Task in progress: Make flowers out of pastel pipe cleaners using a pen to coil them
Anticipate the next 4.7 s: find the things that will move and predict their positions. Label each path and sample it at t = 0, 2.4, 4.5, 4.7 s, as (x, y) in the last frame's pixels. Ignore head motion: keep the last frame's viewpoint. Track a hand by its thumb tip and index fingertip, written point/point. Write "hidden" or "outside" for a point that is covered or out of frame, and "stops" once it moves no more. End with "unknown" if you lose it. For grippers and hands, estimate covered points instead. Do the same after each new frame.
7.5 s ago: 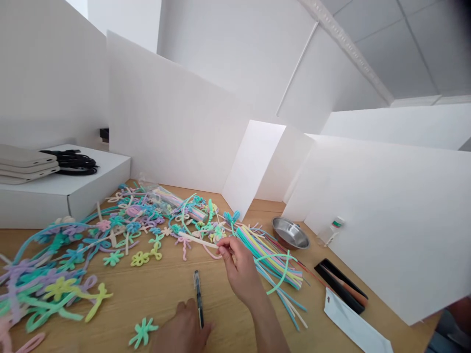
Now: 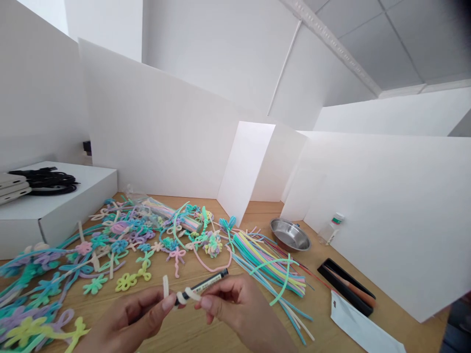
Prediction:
black pen with clear cap: (200, 288) (176, 326) (159, 328) (164, 315)
cream pipe cleaner: (184, 294) (185, 326) (166, 330) (170, 318)
left hand: (183, 299)/(182, 312) (188, 330)/(202, 318) (167, 300)/(191, 289) (177, 294)/(194, 281)
right hand: (199, 301)/(192, 311) (189, 338)/(185, 325) (171, 332)/(165, 324) (175, 325)/(166, 308)

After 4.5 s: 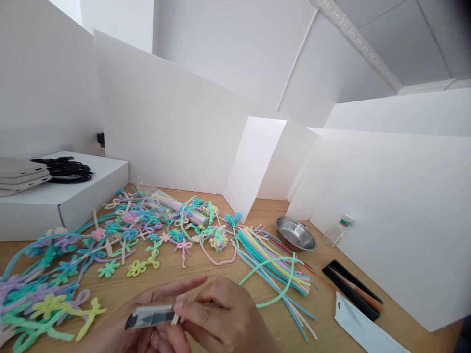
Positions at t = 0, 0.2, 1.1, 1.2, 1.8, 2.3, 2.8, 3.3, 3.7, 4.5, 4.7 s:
black pen with clear cap: (169, 315) (174, 303) (195, 280) (194, 278) (194, 278) (184, 278) (190, 278) (196, 279) (193, 285) (189, 281) (189, 282)
cream pipe cleaner: (176, 317) (180, 306) (199, 282) (197, 280) (196, 280) (186, 283) (191, 282) (198, 282) (197, 288) (192, 283) (191, 283)
left hand: (177, 288)/(199, 280) (187, 284)/(201, 272) (198, 284)/(202, 286) (198, 281)/(200, 284) (200, 286)/(205, 286) (194, 281)/(197, 283) (199, 285)/(194, 301) (201, 292)/(209, 286) (200, 286)/(207, 295) (202, 287)/(201, 288) (202, 288)/(201, 290)
right hand: (181, 320)/(175, 311) (185, 313)/(176, 296) (191, 294)/(202, 288) (192, 293)/(202, 284) (201, 284)/(204, 293) (192, 302)/(191, 291) (194, 296)/(189, 292) (204, 287)/(195, 287) (201, 291)/(196, 293) (209, 284)/(199, 287) (209, 285)/(201, 291)

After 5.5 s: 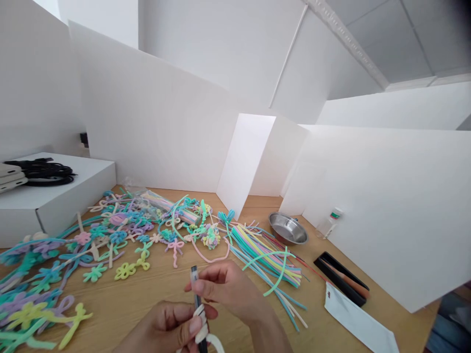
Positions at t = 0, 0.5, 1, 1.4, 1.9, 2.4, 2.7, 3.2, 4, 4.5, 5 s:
black pen with clear cap: (199, 312) (199, 311) (194, 305) (177, 280) (160, 273) (157, 274) (189, 261) (176, 279) (164, 279) (167, 280) (193, 317)
cream pipe cleaner: hidden hidden (196, 308) (177, 279) (164, 275) (157, 275) (189, 261) (178, 283) (168, 289) (171, 284) (174, 282)
right hand: (195, 282)/(189, 290) (194, 277)/(192, 291) (199, 267)/(189, 288) (193, 288)/(185, 282) (166, 292)/(169, 277) (165, 299)/(156, 292) (201, 271)/(193, 279) (188, 284)/(181, 298) (176, 300)/(164, 285) (181, 297)/(171, 295) (189, 295)/(193, 299)

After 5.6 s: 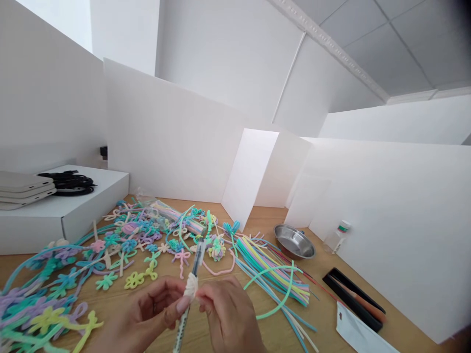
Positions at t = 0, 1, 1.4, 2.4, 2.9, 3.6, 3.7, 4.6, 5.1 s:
black pen with clear cap: (189, 296) (188, 304) (187, 298) (189, 297) (197, 301) (170, 288) (171, 288) outside hidden
cream pipe cleaner: (191, 288) (188, 302) (188, 298) (192, 296) (199, 307) (176, 276) (175, 276) (174, 289) (187, 307)
left hand: (191, 298)/(194, 300) (185, 283)/(190, 288) (198, 303)/(199, 298) (196, 302)/(199, 288) (206, 304)/(208, 303) (177, 279)/(175, 269) (175, 278)/(174, 269) (179, 280)/(183, 269) (199, 306)/(199, 275)
right hand: (204, 300)/(196, 301) (199, 293)/(197, 301) (197, 289)/(198, 299) (214, 291)/(204, 287) (213, 278)/(212, 276) (157, 320)/(164, 339) (152, 329)/(160, 345) unknown

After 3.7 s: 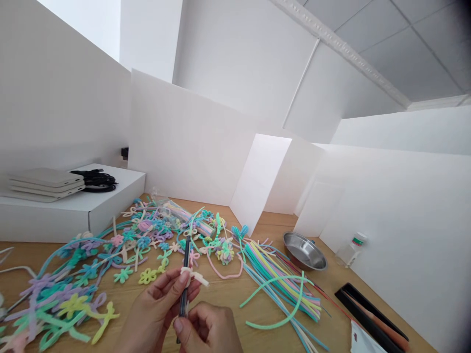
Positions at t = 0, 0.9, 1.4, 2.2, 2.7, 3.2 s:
black pen with clear cap: (185, 286) (150, 348) hidden hidden hidden hidden
cream pipe cleaner: (189, 275) (191, 287) (203, 306) (206, 296) stops
left hand: (189, 277)/(188, 268) (197, 279)/(199, 268) (215, 307)/(213, 276) unknown

